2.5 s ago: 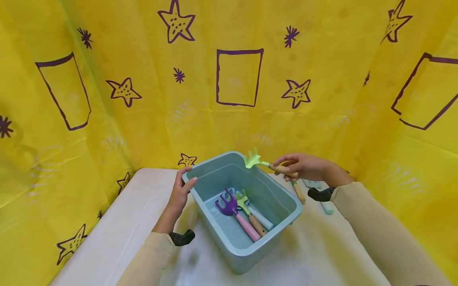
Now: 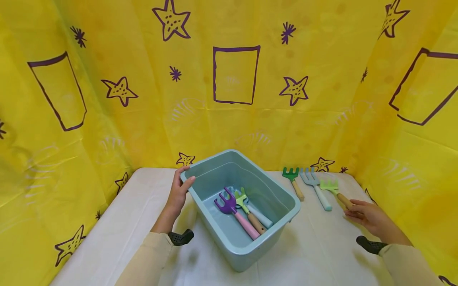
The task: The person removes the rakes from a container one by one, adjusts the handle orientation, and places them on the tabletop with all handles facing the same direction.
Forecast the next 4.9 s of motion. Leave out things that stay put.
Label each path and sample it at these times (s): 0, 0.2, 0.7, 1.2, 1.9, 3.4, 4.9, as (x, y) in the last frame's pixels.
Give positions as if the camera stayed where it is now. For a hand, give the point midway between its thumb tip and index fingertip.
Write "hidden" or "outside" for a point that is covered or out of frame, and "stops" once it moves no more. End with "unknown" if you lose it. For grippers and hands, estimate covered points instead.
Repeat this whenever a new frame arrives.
light green rake with wooden handle: (339, 195) (338, 197) (337, 198) (340, 197) (334, 187) (329, 185) (329, 185)
right hand: (346, 206) (351, 210) (351, 217) (354, 214) (346, 205) (312, 151) (224, 172)

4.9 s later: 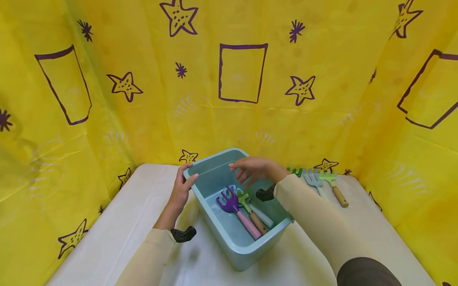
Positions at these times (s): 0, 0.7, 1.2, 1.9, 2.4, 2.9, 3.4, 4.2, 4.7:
purple rake with pink handle: (239, 213) (239, 213) (239, 215) (237, 210) (235, 195) (236, 189) (235, 182) (253, 162) (277, 157)
right hand: (227, 171) (227, 198) (230, 213) (228, 207) (234, 198) (236, 191) (238, 188) (252, 168) (277, 161)

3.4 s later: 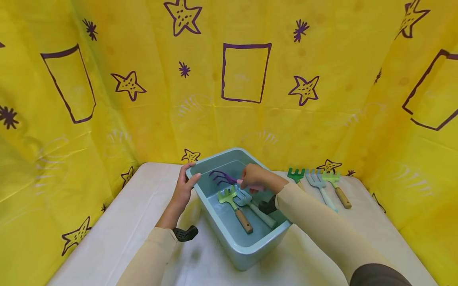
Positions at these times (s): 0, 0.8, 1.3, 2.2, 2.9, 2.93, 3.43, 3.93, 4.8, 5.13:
purple rake with pink handle: (238, 182) (255, 162) (280, 158) (314, 176) (340, 190) (341, 190) (354, 197) (367, 205) (369, 214) (368, 213)
right hand: (240, 188) (254, 168) (280, 161) (314, 178) (342, 194) (343, 194) (357, 201) (369, 210) (371, 218) unknown

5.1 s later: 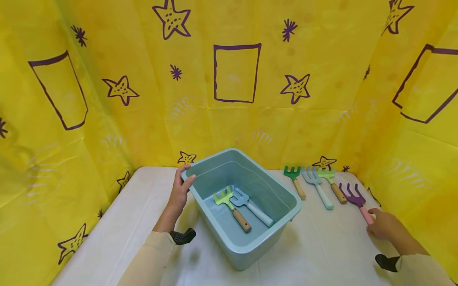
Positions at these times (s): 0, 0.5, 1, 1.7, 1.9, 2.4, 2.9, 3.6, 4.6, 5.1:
purple rake with pink handle: (360, 208) (359, 207) (358, 203) (357, 196) (356, 196) (344, 194) stops

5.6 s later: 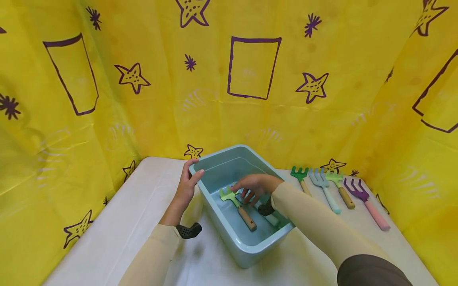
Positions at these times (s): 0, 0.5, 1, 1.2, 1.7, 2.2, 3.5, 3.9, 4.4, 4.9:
light green rake with wooden handle: (239, 207) (239, 207) (239, 207) (238, 207) (239, 198) (243, 190) (252, 162) (268, 157) (296, 158) (307, 180)
right hand: (230, 193) (231, 204) (232, 209) (231, 207) (237, 203) (243, 193) (251, 166) (267, 161) (295, 161) (306, 183)

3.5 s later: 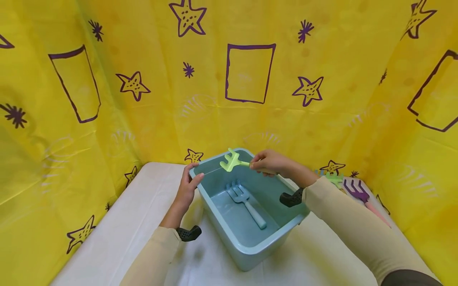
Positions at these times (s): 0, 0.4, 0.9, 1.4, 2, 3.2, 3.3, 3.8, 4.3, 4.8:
light green rake with wooden handle: (250, 164) (266, 159) (293, 160) (304, 182) (317, 210) (320, 227) stops
right hand: (249, 169) (265, 163) (292, 163) (304, 185) (317, 214) (322, 233) (321, 232) (318, 230) (320, 230) (326, 205)

